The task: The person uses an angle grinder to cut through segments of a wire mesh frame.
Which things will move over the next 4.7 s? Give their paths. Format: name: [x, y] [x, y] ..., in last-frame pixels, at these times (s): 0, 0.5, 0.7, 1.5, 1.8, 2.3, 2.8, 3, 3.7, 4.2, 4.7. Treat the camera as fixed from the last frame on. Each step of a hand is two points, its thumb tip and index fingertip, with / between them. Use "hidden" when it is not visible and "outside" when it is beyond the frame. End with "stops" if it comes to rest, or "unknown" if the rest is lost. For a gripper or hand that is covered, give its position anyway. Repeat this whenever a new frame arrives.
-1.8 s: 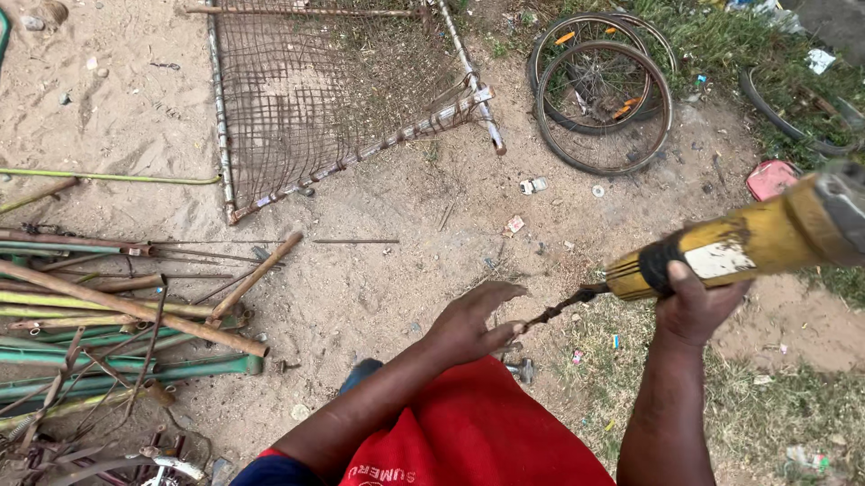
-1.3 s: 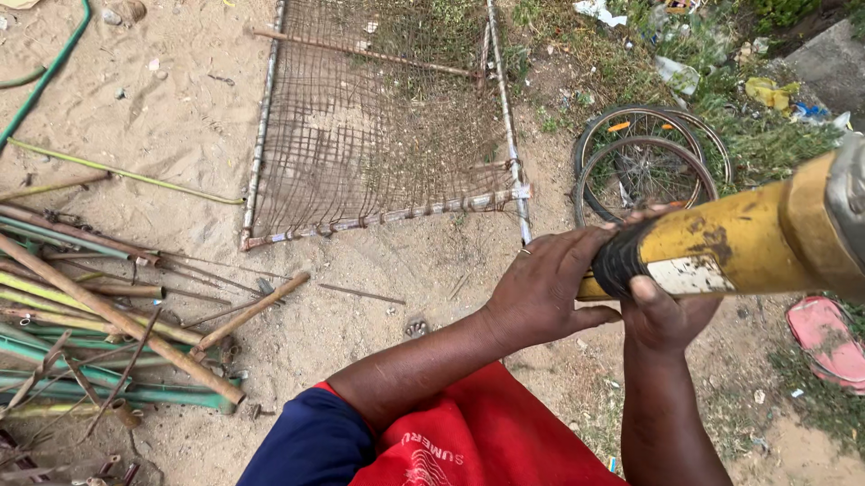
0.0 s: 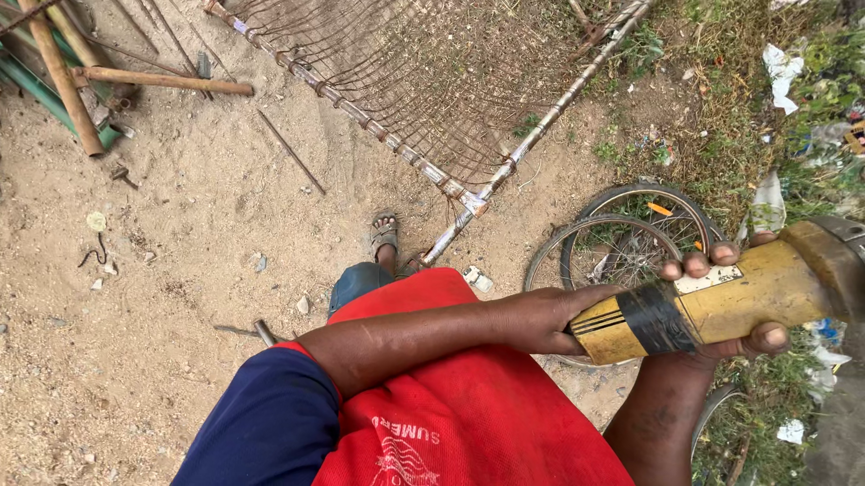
yellow angle grinder: [730, 300] [596, 175] [533, 186] [527, 198] [526, 194] [526, 193] [516, 187] [509, 187] [503, 175] stops
left hand: [593, 358]/[625, 286] [605, 243]/[590, 210] [572, 218]/[569, 213] [568, 209]/[572, 215] [565, 206]/[571, 212] [565, 206]/[568, 212] [556, 199]/[561, 206] [545, 196]/[551, 202] [536, 185]/[539, 189] [541, 189]/[542, 192] [544, 185]/[543, 187]
right hand: [778, 336]/[757, 253] [586, 178]/[590, 154] [520, 194]/[525, 175] [516, 207]/[524, 192] [516, 204]/[526, 188] [517, 206]/[528, 190] [507, 198]/[516, 185] [500, 197]/[507, 184] [495, 185]/[505, 172] stops

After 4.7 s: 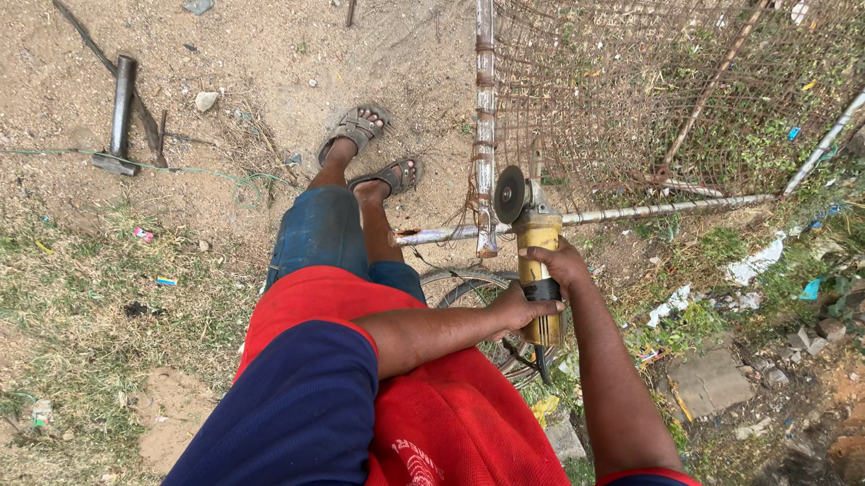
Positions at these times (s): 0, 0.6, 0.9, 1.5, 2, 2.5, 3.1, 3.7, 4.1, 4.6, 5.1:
yellow angle grinder: [538, 251] [533, 197] [533, 192] [529, 205] [533, 172] [533, 158] [531, 166] [524, 141] [527, 126] [527, 130] [527, 134]
left hand: [561, 305]/[550, 294] [558, 245]/[545, 240] [557, 241]/[543, 238] [552, 252]/[542, 250] [556, 217]/[545, 216] [557, 204]/[544, 205] [556, 210]/[545, 211] [550, 180]/[540, 184] [550, 168]/[541, 170] [549, 175]/[542, 179] [549, 176]/[541, 181]
right hand: [524, 251]/[536, 238] [518, 197]/[533, 187] [519, 194]/[535, 187] [515, 207]/[530, 200] [521, 172]/[534, 166] [519, 160]/[532, 158] [517, 167]/[531, 162] [510, 144]/[527, 137] [511, 127]/[525, 123] [511, 132]/[528, 125] [511, 136]/[527, 132]

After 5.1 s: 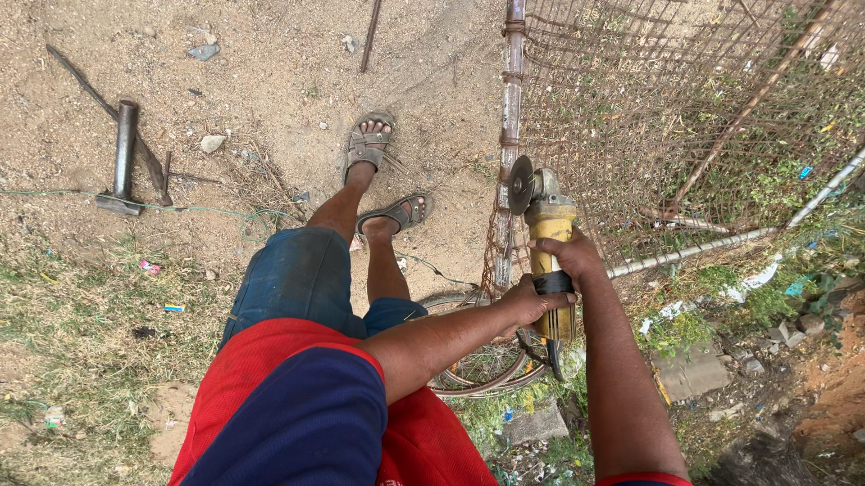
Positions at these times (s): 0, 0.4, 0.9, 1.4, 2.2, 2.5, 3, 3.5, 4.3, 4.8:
yellow angle grinder: [550, 244] [550, 230] [556, 204] [558, 203] [558, 164] [559, 145] [560, 132] [554, 139] stops
left hand: [571, 301]/[561, 292] [570, 284]/[559, 274] [577, 258]/[565, 249] [581, 259]/[570, 250] [579, 215]/[564, 216] [578, 195]/[566, 197] [584, 182]/[569, 186] [579, 190]/[567, 192] [575, 192]/[560, 195] [573, 195]/[559, 198]
right hand: [534, 246]/[549, 233] [534, 229]/[548, 216] [540, 205]/[558, 191] [542, 205]/[554, 190] [543, 165]/[553, 156] [543, 147]/[556, 144] [545, 133]/[557, 126] [541, 144]/[556, 136] stops

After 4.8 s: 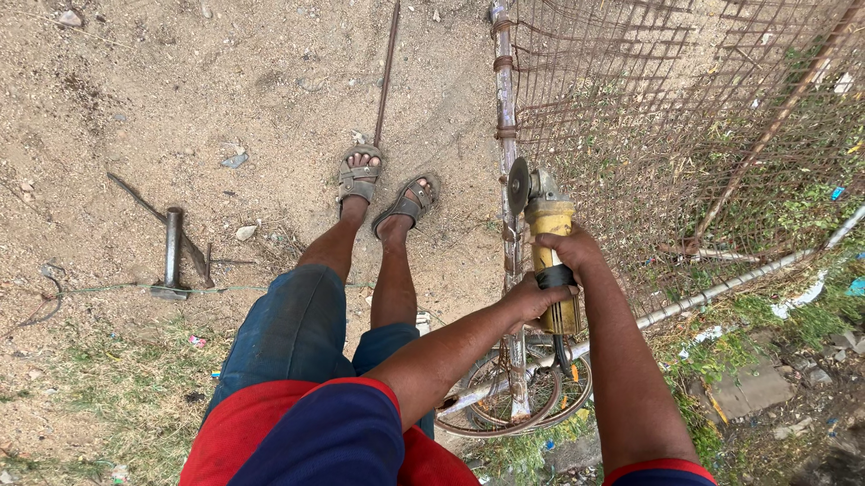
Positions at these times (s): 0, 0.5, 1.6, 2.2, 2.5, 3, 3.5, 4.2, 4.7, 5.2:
yellow angle grinder: [550, 239] [587, 374] [513, 408] [562, 224] [550, 199] [547, 185] [550, 199] [552, 196] [553, 184] [554, 183]
left hand: [573, 292]/[562, 288] [567, 459]/[545, 407] [477, 478]/[476, 403] [571, 295]/[544, 257] [570, 260]/[560, 246] [573, 232]/[543, 213] [573, 249]/[542, 230] [575, 247]/[541, 227] [577, 235]/[542, 217] [575, 230]/[544, 216]
right hand: [536, 242]/[551, 231] [570, 382]/[580, 372] [503, 406]/[524, 387] [552, 221]/[565, 208] [537, 200]/[544, 192] [536, 188]/[552, 176] [536, 197]/[556, 185] [534, 196]/[554, 184] [536, 184]/[556, 171] [536, 184]/[555, 173]

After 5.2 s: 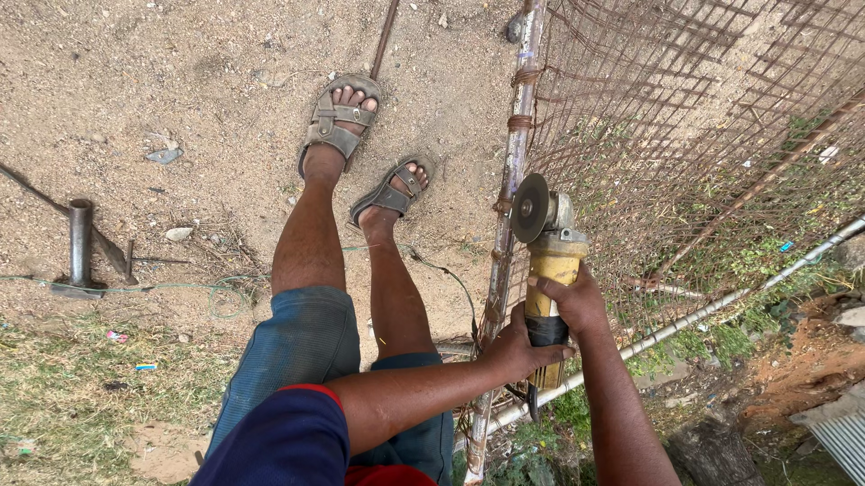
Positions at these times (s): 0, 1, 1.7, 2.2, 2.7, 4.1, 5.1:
yellow angle grinder: [551, 281] [567, 203] [569, 202] [566, 216] [564, 225] [578, 158] [590, 69]
left hand: [569, 354]/[533, 308] [593, 276]/[550, 241] [593, 274]/[552, 241] [587, 290]/[547, 250] [584, 299]/[541, 258] [608, 228]/[562, 196] [618, 144]/[578, 125]
right hand: [533, 281]/[553, 262] [548, 206]/[568, 187] [552, 201]/[570, 183] [549, 218]/[566, 201] [548, 229]/[566, 211] [561, 163]/[576, 145] [568, 71]/[589, 60]

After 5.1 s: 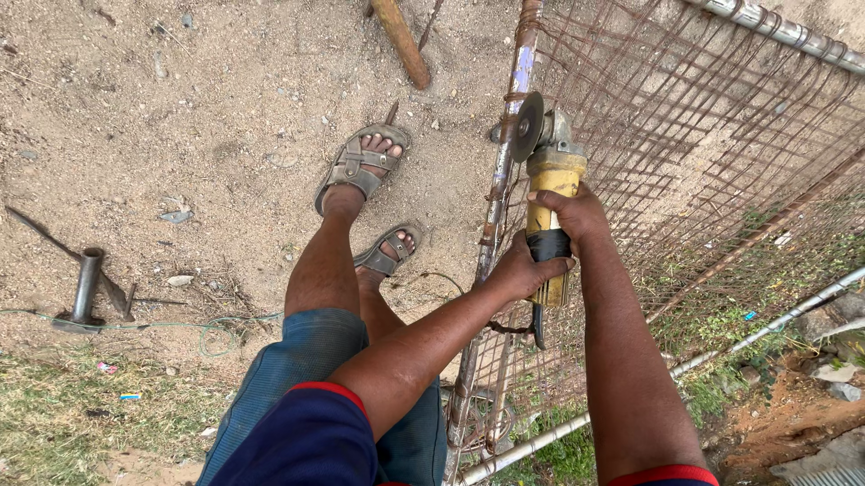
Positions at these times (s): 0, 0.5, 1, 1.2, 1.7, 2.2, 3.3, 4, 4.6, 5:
yellow angle grinder: [551, 197] [555, 189] [545, 190] [556, 182] [558, 164] [557, 168] [561, 135] [570, 177] [566, 162] [567, 96]
left hand: [570, 266]/[541, 238] [573, 256]/[542, 229] [567, 258]/[540, 232] [569, 252]/[543, 223] [575, 233]/[542, 211] [576, 234]/[543, 209] [578, 202]/[544, 169] [576, 246]/[541, 211] [545, 234]/[519, 183] [579, 166]/[548, 141]
right hand: [532, 200]/[553, 185] [534, 190]/[555, 174] [525, 192]/[548, 183] [537, 182]/[560, 171] [541, 166]/[560, 157] [537, 169]/[559, 160] [548, 132]/[564, 123] [557, 176]/[572, 169] [551, 156]/[561, 158] [552, 92]/[569, 87]

